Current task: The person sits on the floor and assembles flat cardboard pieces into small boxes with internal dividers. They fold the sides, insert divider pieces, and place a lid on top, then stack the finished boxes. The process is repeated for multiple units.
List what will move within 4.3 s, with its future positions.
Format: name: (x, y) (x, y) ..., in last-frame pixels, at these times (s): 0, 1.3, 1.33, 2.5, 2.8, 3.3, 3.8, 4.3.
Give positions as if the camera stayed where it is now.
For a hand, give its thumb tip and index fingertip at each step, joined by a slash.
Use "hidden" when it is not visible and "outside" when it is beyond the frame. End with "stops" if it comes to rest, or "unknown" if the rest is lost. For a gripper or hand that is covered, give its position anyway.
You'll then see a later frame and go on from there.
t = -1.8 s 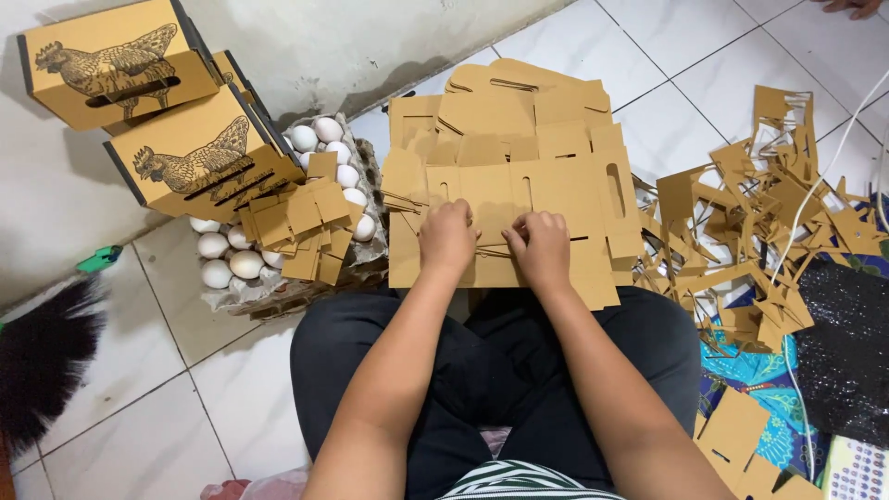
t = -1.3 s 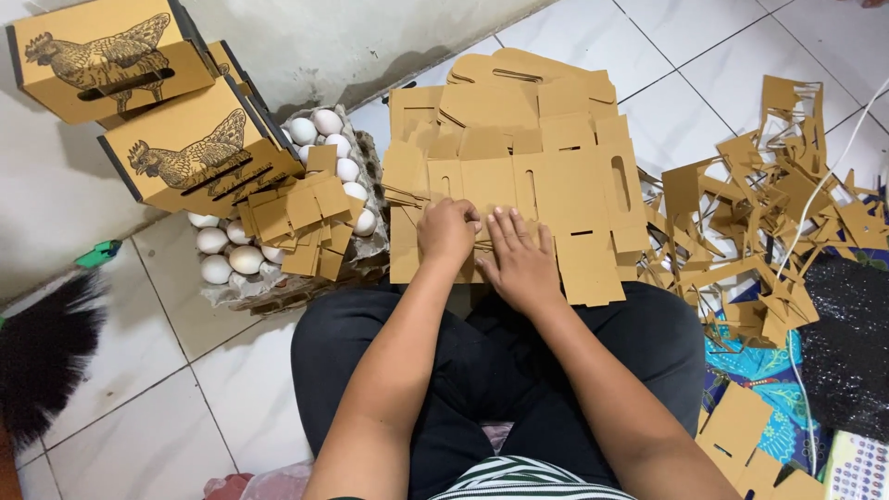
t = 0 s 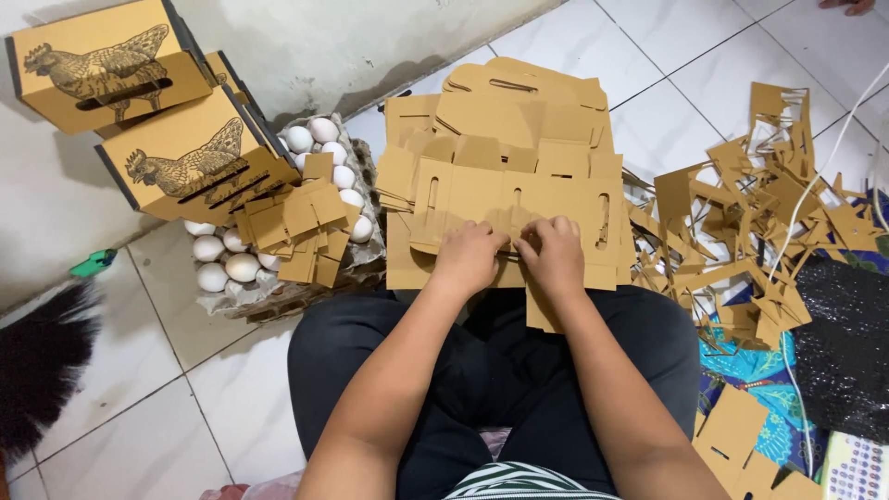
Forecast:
brown die-cut cardboard box with handle slots: (514, 211) (501, 189) (497, 188) (477, 177) (476, 177) (478, 185) (481, 200) (484, 197)
left hand: (492, 259)/(501, 244) (462, 210)/(466, 214) (456, 211)/(460, 215) (495, 249)/(505, 226) (498, 251)/(500, 243) (505, 267)/(497, 244) (491, 243)/(500, 230) (500, 259)/(508, 227)
right hand: (518, 244)/(528, 237) (560, 243)/(570, 218) (550, 248)/(558, 221) (512, 274)/(513, 238) (527, 267)/(528, 234) (543, 266)/(543, 237) (532, 231)/(554, 219) (526, 253)/(522, 224)

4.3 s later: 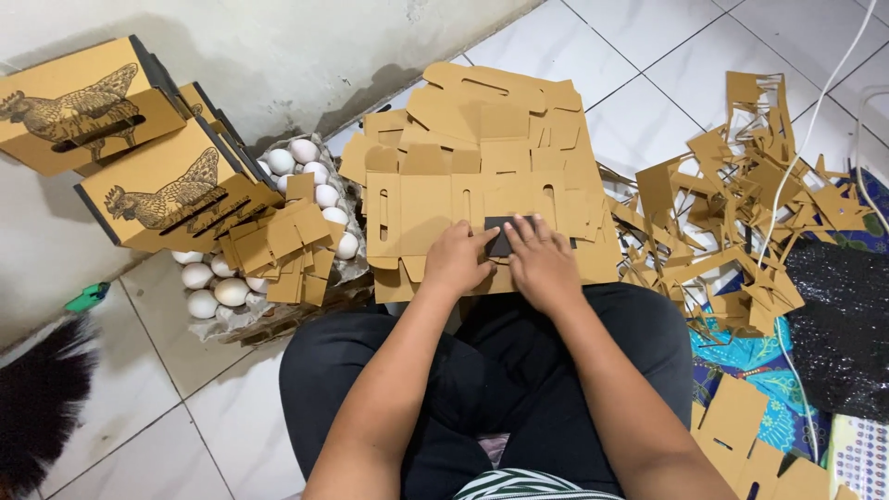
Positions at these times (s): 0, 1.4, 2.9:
brown die-cut cardboard box with handle slots: (468, 206) (506, 154) (485, 170)
left hand: (489, 265)/(494, 232) (426, 211)/(432, 190) (423, 238)/(419, 222)
right hand: (514, 257)/(508, 229) (555, 233)/(565, 234) (540, 234)/(530, 243)

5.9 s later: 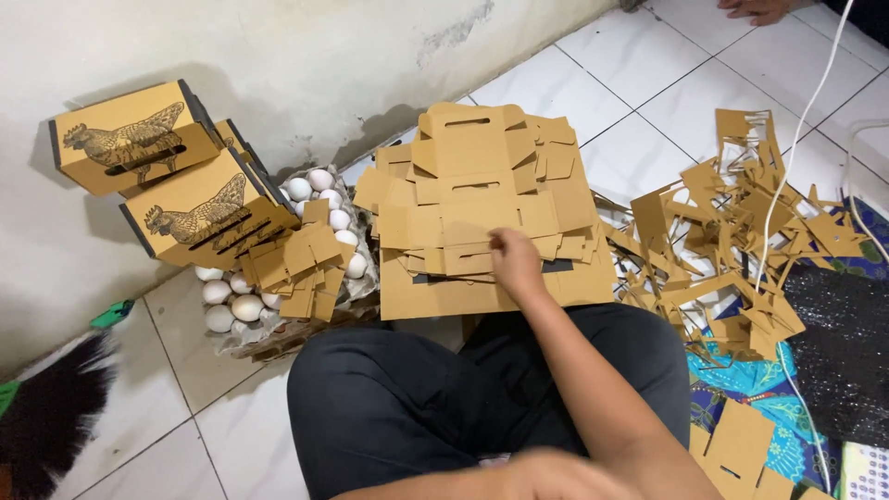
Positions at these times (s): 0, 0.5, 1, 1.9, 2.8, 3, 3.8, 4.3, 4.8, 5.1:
left hand: outside (468, 300)/(450, 313) (458, 268)/(452, 260) (454, 252)/(449, 251) (450, 246)/(448, 248) (449, 243)/(446, 243) (448, 238)/(443, 233) (502, 256)/(516, 243) (507, 255)/(527, 241) (505, 254)/(525, 241)
right hand: (499, 251)/(494, 237) (521, 255)/(572, 195) (521, 268)/(525, 247) (529, 246)/(536, 253) (527, 240)/(529, 245) (527, 235)/(526, 244) (523, 235)/(528, 227) (517, 229)/(518, 233) (523, 210)/(522, 197) (520, 227)/(523, 213)

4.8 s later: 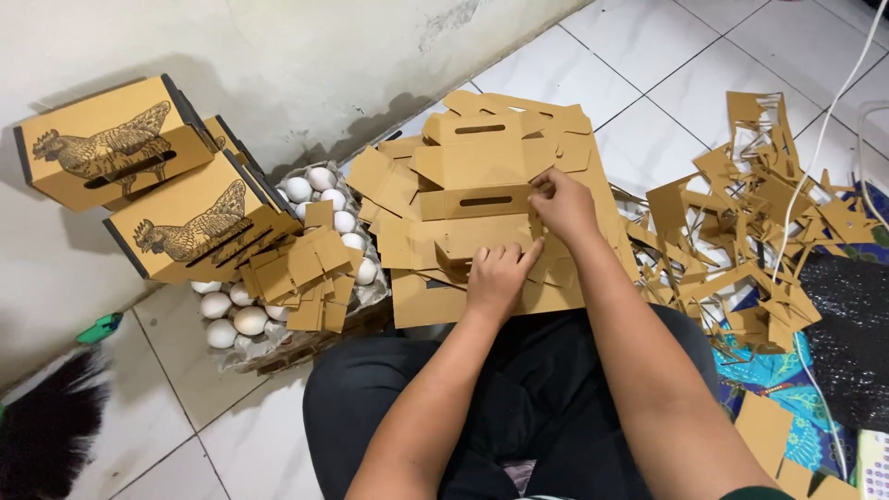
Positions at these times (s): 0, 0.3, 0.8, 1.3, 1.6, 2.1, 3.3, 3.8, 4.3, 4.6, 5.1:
left hand: (523, 254)/(545, 238) (521, 252)/(542, 238) (518, 257)/(540, 237) (532, 258)/(539, 236) (541, 249)/(540, 236) stops
right hand: (535, 203)/(534, 189) (534, 222)/(537, 207) (561, 234)/(537, 209) (558, 231)/(535, 209) (560, 233)/(536, 213) (561, 232)/(536, 211) (578, 222)/(595, 182) (541, 203)/(539, 196) (558, 212)/(545, 212) (559, 213)/(547, 213) (578, 214)/(576, 209)

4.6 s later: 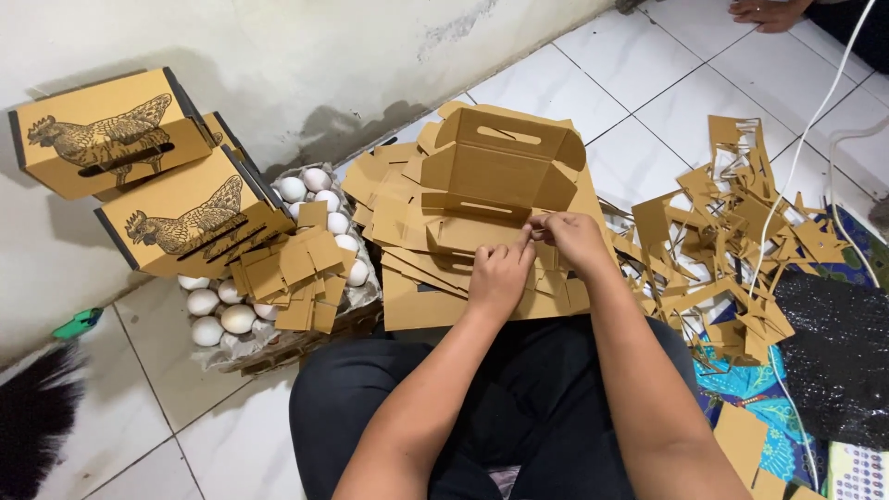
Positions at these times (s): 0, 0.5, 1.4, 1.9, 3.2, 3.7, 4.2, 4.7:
left hand: (525, 250)/(532, 242) (524, 253)/(531, 243) (521, 256)/(531, 244) (522, 257)/(532, 246) (514, 261)/(521, 217) (504, 269)/(503, 210) (514, 263)/(486, 220) (509, 263)/(510, 266)
right hand: (547, 222)/(536, 221) (565, 225)/(563, 220) (560, 230)/(557, 191) (553, 209)/(580, 158) (539, 228)/(537, 218) (531, 223)/(532, 217) (525, 222)/(530, 220) (515, 237)/(531, 218)

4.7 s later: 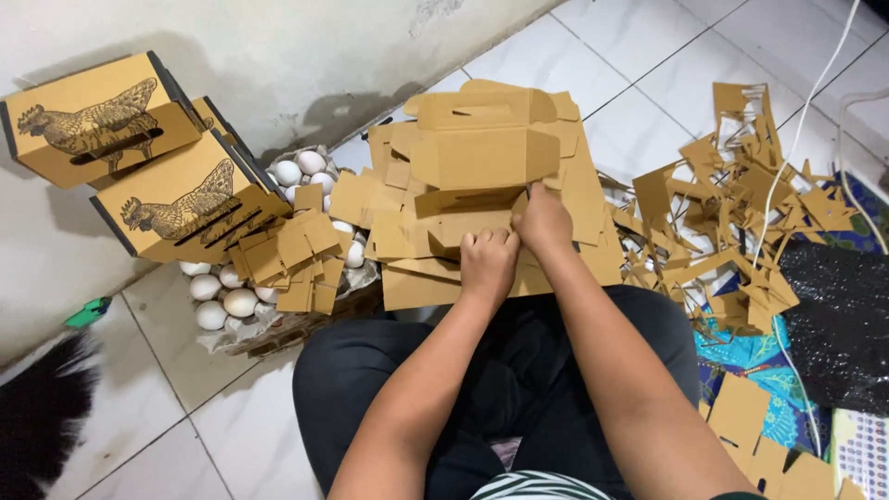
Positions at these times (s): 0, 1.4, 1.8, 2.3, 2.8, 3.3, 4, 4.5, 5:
brown die-cut cardboard box with handle slots: (481, 181) (483, 186) (491, 184) (466, 193) stops
left hand: (512, 244)/(514, 247) (452, 220)/(446, 221) (488, 234)/(485, 254) (472, 247)/(447, 239) (470, 240)/(461, 245) (474, 243)/(455, 242) (476, 241)/(458, 243) (470, 241)/(457, 242) (489, 249)/(454, 235)
right hand: (518, 219)/(534, 198) (499, 274)/(515, 234) (520, 245)/(539, 207) (521, 247)/(524, 227) (521, 245)/(524, 225) (523, 241)/(524, 226) (532, 292)/(522, 228) (523, 262)/(521, 229) (511, 239)/(530, 231)

